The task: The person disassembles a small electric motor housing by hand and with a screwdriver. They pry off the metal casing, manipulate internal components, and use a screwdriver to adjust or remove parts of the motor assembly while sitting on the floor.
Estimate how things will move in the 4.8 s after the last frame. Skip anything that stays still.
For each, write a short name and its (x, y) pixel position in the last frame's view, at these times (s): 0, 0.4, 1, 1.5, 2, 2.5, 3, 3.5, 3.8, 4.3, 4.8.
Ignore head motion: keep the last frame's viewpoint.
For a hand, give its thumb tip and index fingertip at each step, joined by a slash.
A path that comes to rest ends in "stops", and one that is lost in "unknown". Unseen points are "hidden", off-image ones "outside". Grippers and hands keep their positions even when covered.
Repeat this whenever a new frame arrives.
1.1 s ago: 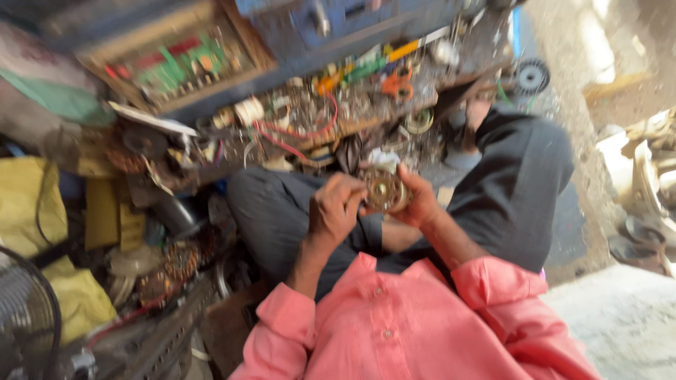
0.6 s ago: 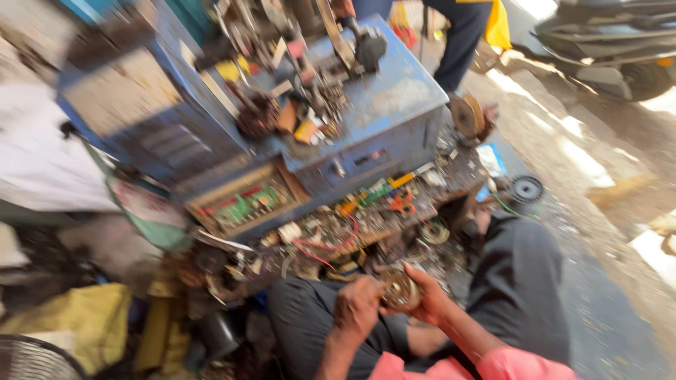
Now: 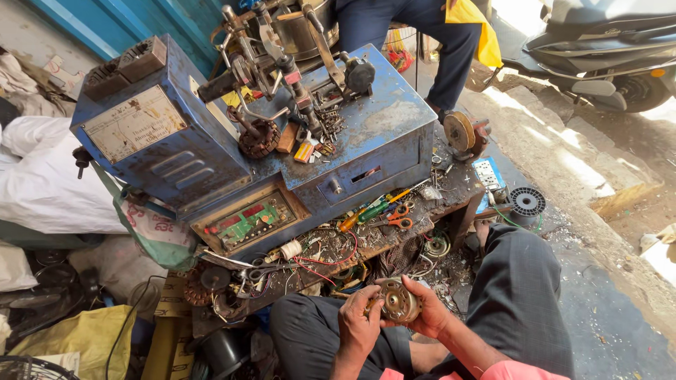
right hand: (407, 275)/(379, 282) (408, 273)/(382, 280) (408, 274)/(382, 282) (407, 274)/(382, 283) (408, 275)/(383, 282) (407, 274)/(381, 281) (403, 275)/(376, 281) (390, 283)/(374, 291) (385, 284)/(374, 290) stops

